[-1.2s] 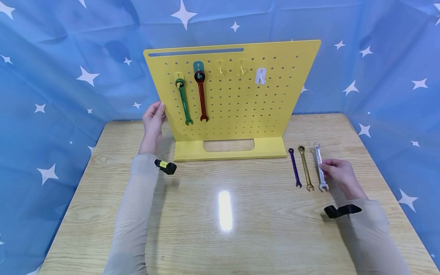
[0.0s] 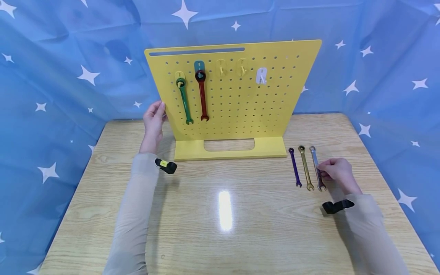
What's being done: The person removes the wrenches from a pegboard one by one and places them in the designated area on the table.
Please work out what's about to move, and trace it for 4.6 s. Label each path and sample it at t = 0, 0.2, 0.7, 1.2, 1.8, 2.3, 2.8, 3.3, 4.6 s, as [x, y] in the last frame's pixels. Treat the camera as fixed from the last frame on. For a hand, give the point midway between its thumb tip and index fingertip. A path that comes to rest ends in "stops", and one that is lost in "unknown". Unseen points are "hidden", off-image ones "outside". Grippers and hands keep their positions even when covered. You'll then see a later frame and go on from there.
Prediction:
right hand: [324, 168] [325, 163] [313, 147] [296, 137] [272, 126] [256, 121] [237, 113] [219, 104] [207, 105]

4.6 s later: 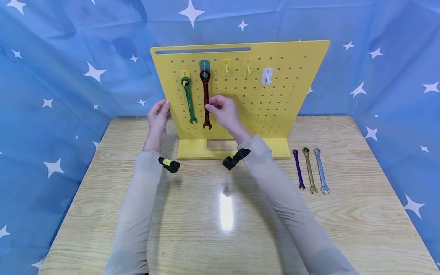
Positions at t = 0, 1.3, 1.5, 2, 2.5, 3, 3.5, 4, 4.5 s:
red wrench: [206, 100] [205, 105] [204, 104] [210, 104] [233, 106] [257, 112] [276, 119] [297, 130] [329, 146]
right hand: [211, 105] [209, 110] [209, 110] [214, 110] [238, 112] [262, 116] [281, 124] [302, 135] [334, 148]

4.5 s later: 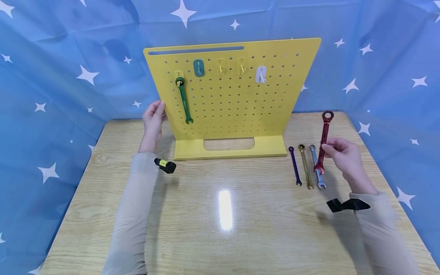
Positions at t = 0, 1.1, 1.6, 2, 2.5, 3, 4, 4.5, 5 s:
red wrench: [323, 142] [331, 168] stops
right hand: [328, 144] [337, 167] [337, 169] [337, 169] [326, 151] [309, 140] [273, 127] [257, 124] [237, 121]

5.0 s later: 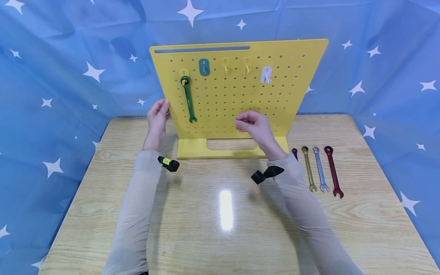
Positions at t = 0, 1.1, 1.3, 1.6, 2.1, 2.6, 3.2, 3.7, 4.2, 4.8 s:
green wrench: [189, 99] [189, 99] [189, 99] [187, 99] [186, 101] [184, 104] [187, 107] [186, 111] [185, 114] [187, 111]
right hand: [242, 121] [199, 102] [196, 100] [193, 98] [191, 100] [189, 105] [191, 107] [191, 112] stops

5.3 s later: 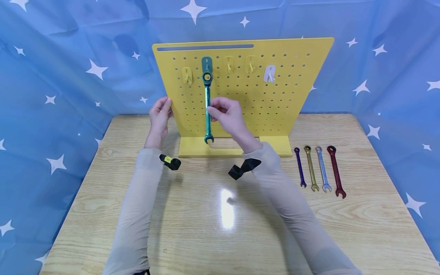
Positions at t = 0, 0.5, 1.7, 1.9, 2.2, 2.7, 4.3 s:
green wrench: [208, 108] [228, 112] [302, 126] [310, 128] [328, 136] [350, 155] hidden
right hand: [213, 108] [233, 113] [306, 127] [314, 129] [333, 136] [355, 153] unknown

